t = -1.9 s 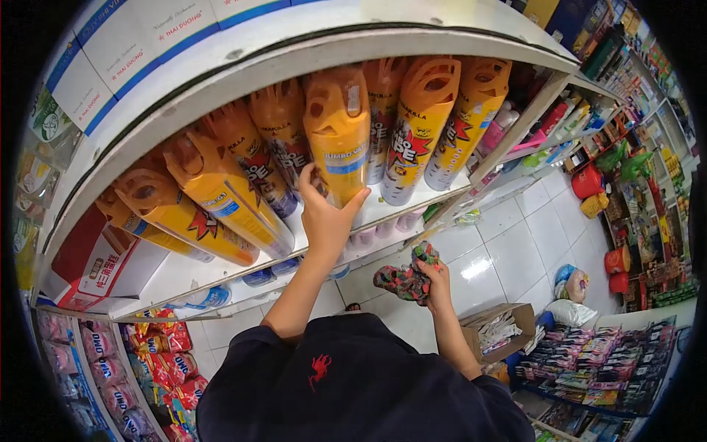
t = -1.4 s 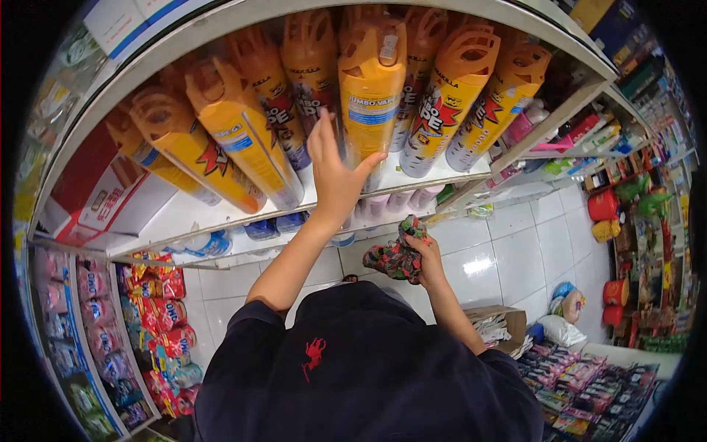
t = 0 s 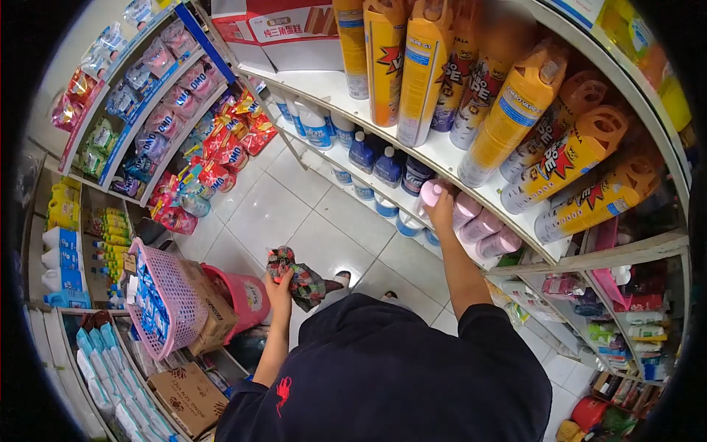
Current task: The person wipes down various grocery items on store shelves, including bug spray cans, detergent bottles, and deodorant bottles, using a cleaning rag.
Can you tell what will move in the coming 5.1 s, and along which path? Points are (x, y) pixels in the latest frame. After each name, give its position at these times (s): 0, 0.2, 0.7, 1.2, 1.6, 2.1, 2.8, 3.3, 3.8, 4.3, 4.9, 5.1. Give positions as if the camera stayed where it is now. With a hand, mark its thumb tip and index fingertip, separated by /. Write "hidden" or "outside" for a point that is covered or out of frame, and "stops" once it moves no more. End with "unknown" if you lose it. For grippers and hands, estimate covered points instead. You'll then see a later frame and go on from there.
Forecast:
multicolored patterned cleaning rag: (298, 280) (308, 269) (314, 258) (364, 256) (358, 241) (379, 273) (384, 263) (378, 253) (383, 278) (381, 279) (360, 291) (389, 277)
pink detergent bottle: (429, 198) (428, 201) (401, 237) (367, 268) (405, 267) (373, 288) (378, 298) (394, 303) (420, 295) (428, 293) (411, 289) (422, 291)
left hand: (289, 270)/(282, 264) (294, 256)/(289, 250) (307, 241)/(311, 237) (366, 235)/(386, 245) (340, 243)/(361, 234) (381, 315)/(384, 218) (380, 280)/(404, 233) (374, 257)/(397, 236) (394, 300)/(424, 220) (370, 291)/(384, 275) (371, 315)/(403, 213) (381, 310)/(411, 231)
right hand: (425, 206)/(440, 187) (425, 208)/(440, 189) (403, 251)/(418, 214) (353, 321)/(449, 244) (448, 303)/(440, 239) (404, 282)/(420, 245) (349, 305)/(407, 254) (375, 340)/(444, 275) (416, 336)/(464, 275) (419, 333)/(470, 280) (380, 295)/(446, 268) (397, 309)/(460, 277)

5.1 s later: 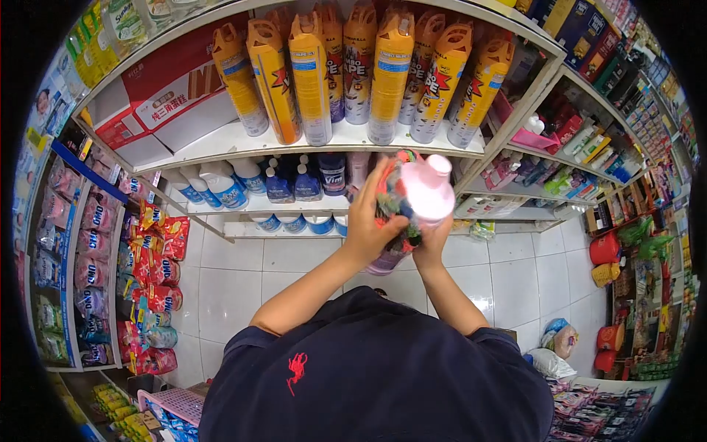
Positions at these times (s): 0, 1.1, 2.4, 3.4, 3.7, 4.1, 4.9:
multicolored patterned cleaning rag: (394, 202) (367, 248) (367, 266) (356, 253) (353, 239) (333, 248) (380, 215)
pink detergent bottle: (418, 208) (426, 203) (413, 196) (393, 224) (418, 217) (404, 184) (396, 217)
left hand: (410, 223)/(384, 166) (376, 230)/(385, 207) (343, 197)/(376, 194) (352, 176)/(390, 176) (344, 183)/(379, 181) (339, 187)/(366, 182) (421, 212)/(400, 130)
right hand: (417, 219)/(433, 181) (491, 203)/(455, 160) (461, 208)/(461, 168) (395, 268)/(412, 184) (462, 244)/(439, 164) (476, 184)/(451, 153) (382, 230)/(391, 184)

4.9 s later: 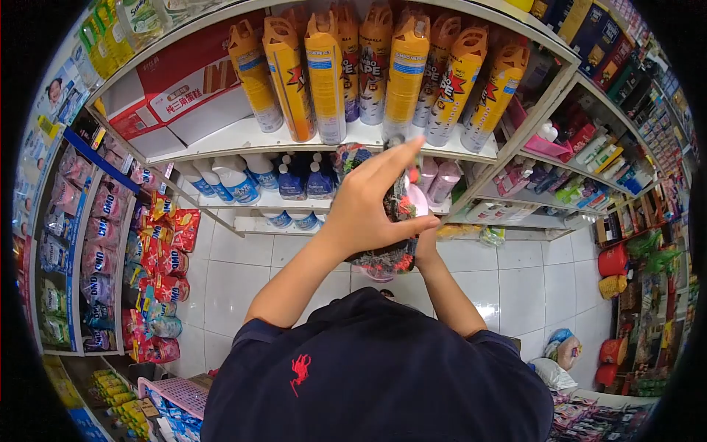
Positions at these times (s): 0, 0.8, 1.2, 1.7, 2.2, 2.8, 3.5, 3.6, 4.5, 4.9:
multicolored patterned cleaning rag: (390, 215) (363, 226) (372, 251) (340, 283) (303, 350) (311, 337) (314, 318) (312, 320) (320, 274) (343, 226)
pink detergent bottle: (407, 219) (394, 221) (412, 221) (375, 241) (364, 185) stops
left hand: (431, 215)/(412, 131) (354, 215)/(379, 177) (369, 211)/(386, 210) (340, 255)/(338, 260) (291, 333)/(283, 340) (314, 331)/(297, 333) (312, 311)/(298, 314) (310, 313)/(297, 316) (313, 276)/(305, 266) (315, 214)/(314, 207)
right hand: (391, 231)/(403, 185) (395, 249)/(402, 190) (406, 257)/(430, 199) (379, 256)/(382, 217) (359, 192)/(373, 170) (360, 183)/(377, 165) (362, 189)/(377, 169) (363, 189)/(380, 169) (356, 265)/(346, 251) (348, 223)/(347, 212)

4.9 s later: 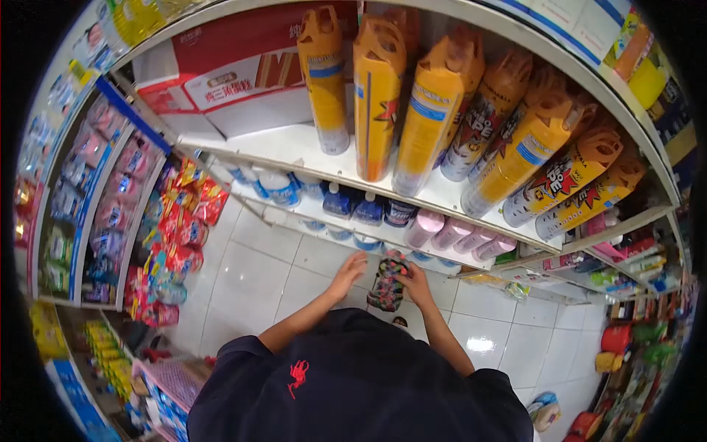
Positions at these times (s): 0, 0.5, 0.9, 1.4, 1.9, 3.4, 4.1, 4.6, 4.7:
multicolored patterned cleaning rag: (389, 281) (383, 309) (384, 331) (387, 313) (348, 272) (357, 282) (360, 303) (376, 285) (385, 285)
dark blue bottle with white cap: (337, 202) (339, 200) (339, 202) (323, 222) (340, 250) (350, 250) (351, 249) (357, 237) (346, 229)
left hand: (363, 265)/(363, 253) (329, 202)/(322, 186) (332, 209)/(328, 190) (317, 231)/(319, 213) (336, 270)/(345, 243) (337, 261)/(360, 230) (311, 239)/(359, 207) (306, 264)/(359, 177) (317, 253)/(350, 177)
right hand: (395, 279)/(396, 266) (389, 315)/(395, 308) (387, 338)/(394, 333) (392, 320)/(399, 307) (350, 273)/(357, 252) (347, 293)/(367, 273) (378, 297)/(400, 272) (404, 285)/(396, 266) (397, 284)/(401, 269)

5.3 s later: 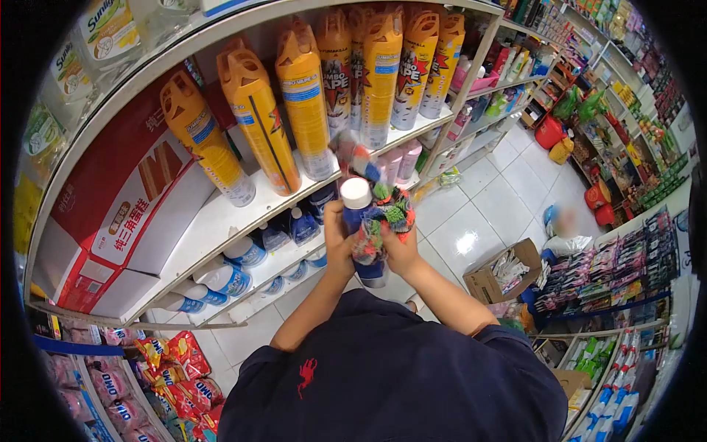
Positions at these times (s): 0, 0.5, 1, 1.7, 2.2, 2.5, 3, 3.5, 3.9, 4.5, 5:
multicolored patterned cleaning rag: (383, 208) (397, 240) (422, 214) (399, 240) (391, 256) (397, 226) (386, 219) (382, 196) (384, 202) (369, 195) (367, 240)
dark blue bottle with white cap: (361, 230) (358, 226) (357, 203) (386, 223) (390, 230) (381, 199) (362, 197) (358, 214) (351, 215) (342, 223) (336, 213)
left hand: (367, 232)/(352, 204) (340, 238)/(354, 184) (319, 202)/(315, 179) (370, 220)/(369, 193) (373, 240)/(394, 205) (383, 202)/(363, 164) (374, 203)/(340, 171) (344, 205)/(351, 187) (328, 206)/(337, 184) (322, 227)/(332, 204) (297, 214)/(317, 197)
right hand: (373, 228)/(375, 192) (404, 221)/(380, 214) (413, 219)/(417, 197) (393, 257)/(389, 233) (403, 216)/(381, 219) (403, 197)/(381, 196) (381, 213)/(371, 208) (376, 221)/(378, 197) (380, 210)/(380, 196) (371, 210)/(367, 188) (377, 204)/(357, 204)

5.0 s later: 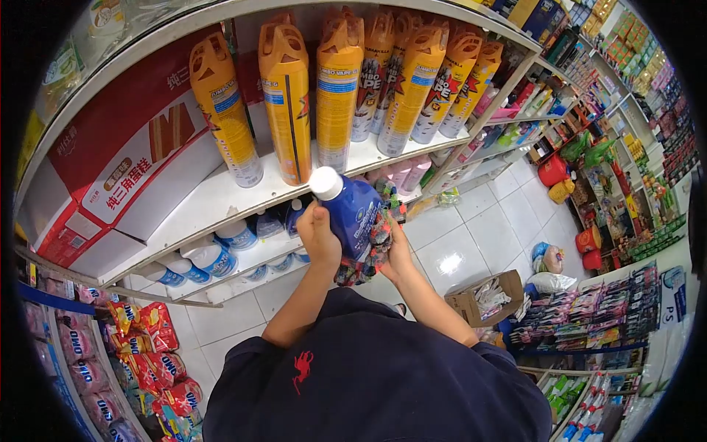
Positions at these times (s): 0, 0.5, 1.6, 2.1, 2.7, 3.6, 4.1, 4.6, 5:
multicolored patterned cleaning rag: (372, 245) (371, 226) (389, 253) (397, 260) (386, 261) (370, 252) (362, 246) (368, 229) (450, 232)
dark blue bottle with white cap: (352, 213) (345, 209) (290, 259) (275, 237) (277, 238) (276, 230) stops
left hand: (315, 207)/(334, 194) (342, 205)/(339, 174) (296, 255)/(276, 244) (281, 237)/(266, 230) (276, 236)/(274, 222) (272, 227)/(273, 222) (293, 240)/(290, 224) (349, 234)/(347, 229) (460, 221)/(456, 213)
right hand: (389, 212)/(368, 207) (372, 219)/(358, 213) (400, 238)/(395, 234) (405, 248)/(402, 245) (394, 250)/(390, 248) unknown

